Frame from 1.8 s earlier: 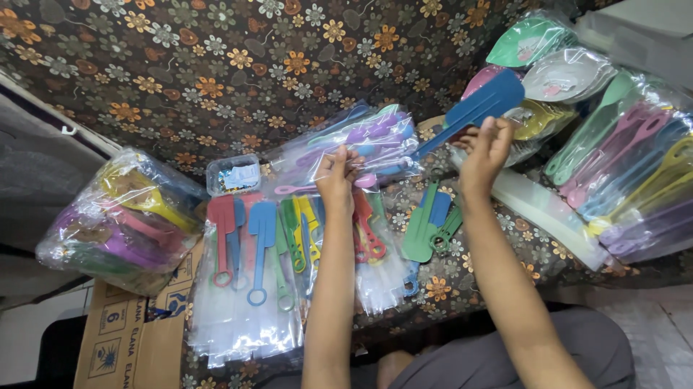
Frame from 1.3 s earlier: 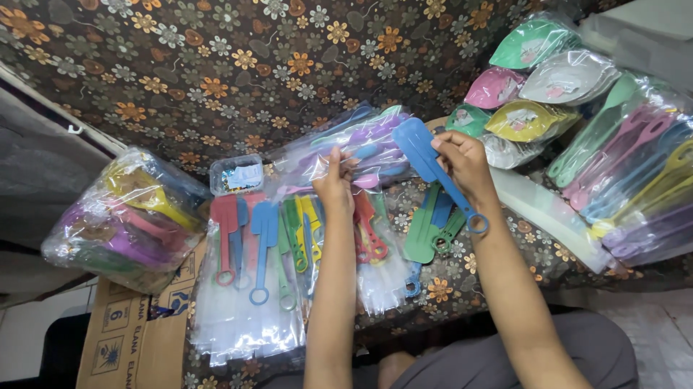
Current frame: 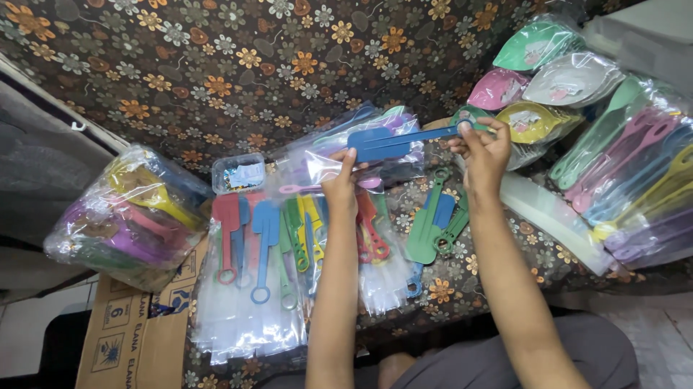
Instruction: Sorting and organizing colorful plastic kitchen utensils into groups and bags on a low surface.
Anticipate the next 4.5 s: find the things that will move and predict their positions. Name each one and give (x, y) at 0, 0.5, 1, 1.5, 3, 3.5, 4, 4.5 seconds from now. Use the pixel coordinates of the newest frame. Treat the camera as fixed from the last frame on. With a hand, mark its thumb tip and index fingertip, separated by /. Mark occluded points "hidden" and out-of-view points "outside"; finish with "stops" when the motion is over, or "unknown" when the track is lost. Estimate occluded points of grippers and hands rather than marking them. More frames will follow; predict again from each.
blue plastic spatula: (406, 139) (379, 149) (346, 161) (322, 163) (270, 231) (277, 236) (285, 241) (285, 241)
clear plastic sleeve: (338, 165) (347, 164) (349, 162) (340, 165) (270, 251) (291, 262) stops
green plastic spatula: (428, 221) (428, 221) (428, 221) (428, 221) (428, 221) (428, 221) (428, 221) (442, 177)
left hand: (354, 151)/(350, 153) (365, 152)/(363, 163) (378, 155)/(374, 160) (397, 164)/(394, 170) (288, 276)/(277, 247) (302, 231)/(297, 230) (432, 211)/(419, 208) (426, 166)/(417, 160)
right hand: (467, 124)/(482, 117) (441, 131)/(448, 132) (413, 151)/(411, 147) (397, 165)/(392, 161) (376, 196)/(369, 174) (415, 148)/(410, 141) (434, 139)/(436, 141) (418, 134)/(421, 138)

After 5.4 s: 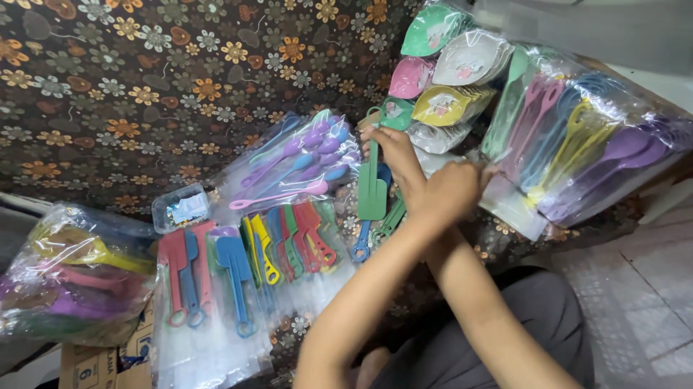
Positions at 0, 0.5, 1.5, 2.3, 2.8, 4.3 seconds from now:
green plastic spatula: (372, 176) (376, 175) (367, 175) (363, 173) (358, 170) (345, 149)
clear plastic sleeve: (482, 178) (371, 127) (321, 157) (305, 169) (299, 169) (290, 172)
left hand: (494, 173)/(482, 174) (327, 126)/(345, 126) (352, 184)/(338, 144) (323, 157)/(326, 152) (317, 158)/(318, 160) (321, 157)/(320, 166)
right hand: (369, 127)/(365, 137) (428, 102)/(389, 113) (360, 133)/(362, 129) (344, 146)/(348, 137) (338, 147)/(339, 160) (367, 125)/(351, 129)

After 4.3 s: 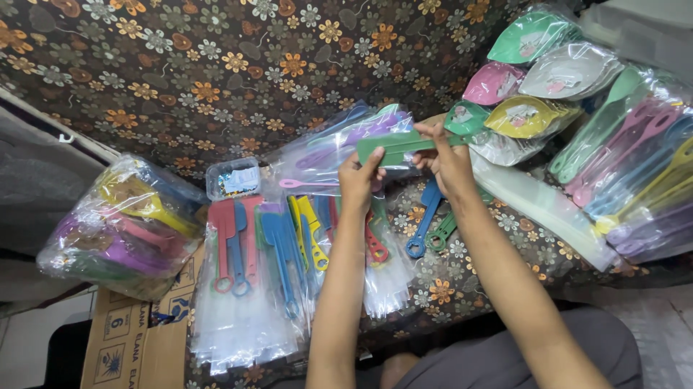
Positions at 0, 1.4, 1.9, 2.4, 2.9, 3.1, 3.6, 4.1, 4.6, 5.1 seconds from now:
green plastic spatula: (412, 144) (313, 138) (253, 127) (245, 236) (251, 228) stops
clear plastic sleeve: (346, 158) (329, 141) (257, 151) (245, 266) (256, 256) stops
clear plastic sleeve: hidden hidden hidden hidden hidden hidden (522, 196) (402, 114) (335, 144) (343, 158)
left hand: (383, 148)/(378, 157) (357, 137)/(372, 151) (281, 186)/(241, 149) (253, 270)/(230, 262) (426, 209)/(412, 189) (513, 208)/(502, 194) (543, 197)/(531, 191) (397, 114)/(408, 115) (294, 154)/(334, 130) (363, 151)/(363, 147)
right hand: (439, 123)/(418, 125) (388, 165)/(387, 166) (414, 190)/(408, 192) (408, 202)/(409, 195) (398, 185)/(398, 183) (401, 176)/(394, 175) (402, 170)/(400, 169) (459, 112)/(411, 127) (406, 135)/(408, 126) (390, 149)/(394, 150)

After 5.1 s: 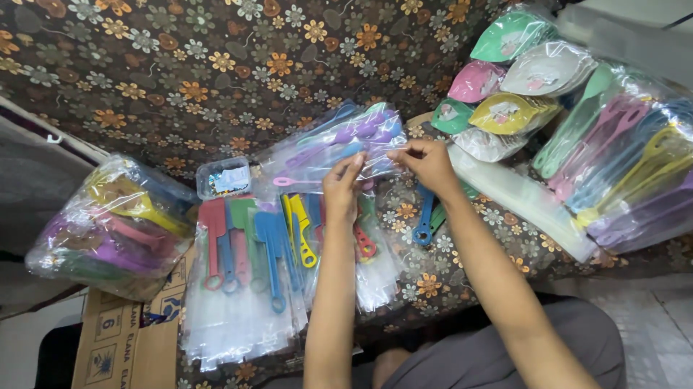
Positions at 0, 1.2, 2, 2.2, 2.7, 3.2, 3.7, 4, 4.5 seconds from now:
blue plastic spatula: (426, 201) (451, 118) (445, 127) (430, 137) (407, 150) (394, 146) (336, 167) (327, 170) (338, 162)
clear plastic sleeve: (341, 164) (337, 167) (337, 168) (337, 168) (332, 173) (333, 169) (333, 169) (324, 172) (332, 165)
left hand: (361, 157)/(361, 153) (337, 159)/(341, 160) (331, 160)/(336, 159) (330, 159)/(336, 158) (368, 163)/(364, 160) (357, 163)/(354, 162) (367, 162)/(369, 167) (377, 167)/(374, 168) (355, 160)/(354, 163)
right hand: (388, 154)/(392, 156) (439, 120)/(444, 112) (421, 129)/(424, 139) (408, 142)/(409, 150) (389, 160)/(395, 172) (441, 125)/(463, 119) (401, 151)/(403, 146) (387, 159)/(389, 152) (403, 147)/(407, 138)

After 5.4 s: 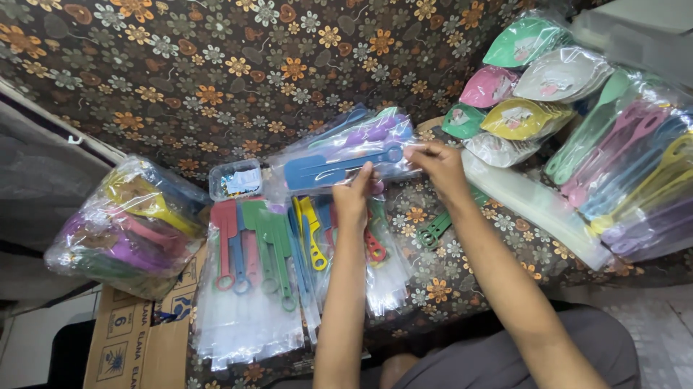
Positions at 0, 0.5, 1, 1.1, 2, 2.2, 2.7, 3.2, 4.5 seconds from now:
blue plastic spatula: (338, 166) (308, 160) (240, 191) (241, 209) (279, 241) stops
clear plastic sleeve: (338, 169) (322, 161) (250, 211) (247, 229) (275, 260) (282, 268) stops
clear plastic sleeve: hidden hidden hidden hidden hidden hidden (528, 202) (532, 184) (363, 159)
left hand: (371, 163)/(373, 170) (336, 152)/(346, 148) (272, 214)/(271, 224) (264, 230)/(252, 240) (290, 222)/(291, 228) (373, 204)/(373, 206) (570, 210)/(531, 192) (542, 178)/(534, 176) (367, 155)/(379, 149)
right hand: (406, 154)/(408, 144) (385, 181)/(385, 180) (384, 175)/(383, 179) (384, 176)/(382, 177) (386, 188)/(392, 191) (391, 184)/(398, 187) (393, 181)/(401, 186) (394, 176)/(397, 179) (416, 153)/(415, 141)

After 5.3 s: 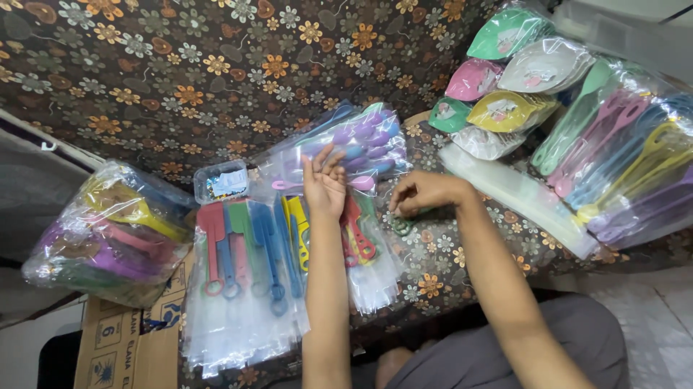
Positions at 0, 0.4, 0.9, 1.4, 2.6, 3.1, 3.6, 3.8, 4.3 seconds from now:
dark green plastic spatula: (417, 214) (414, 195) (409, 163) (423, 146) (406, 136) (389, 138) (369, 140) (358, 143) (305, 140)
clear plastic sleeve: (330, 164) (332, 161) (330, 159) (333, 155) (332, 164) (334, 158) (331, 159) (332, 156) (322, 143)
left hand: (304, 155)/(329, 146) (336, 156)/(337, 150) (328, 154)/(329, 151) (326, 153)/(329, 160) (360, 159)/(357, 153) (336, 154)/(334, 155) (343, 154)/(339, 158) (349, 155)/(347, 159) (363, 153)/(363, 161)
right hand: (399, 212)/(391, 209) (412, 205)/(401, 192) (395, 167)/(391, 154) (445, 115)/(444, 112) (434, 123)/(480, 113) (443, 124)/(456, 121) (431, 129)/(439, 125) (420, 134)/(429, 129) (375, 160)/(373, 154)

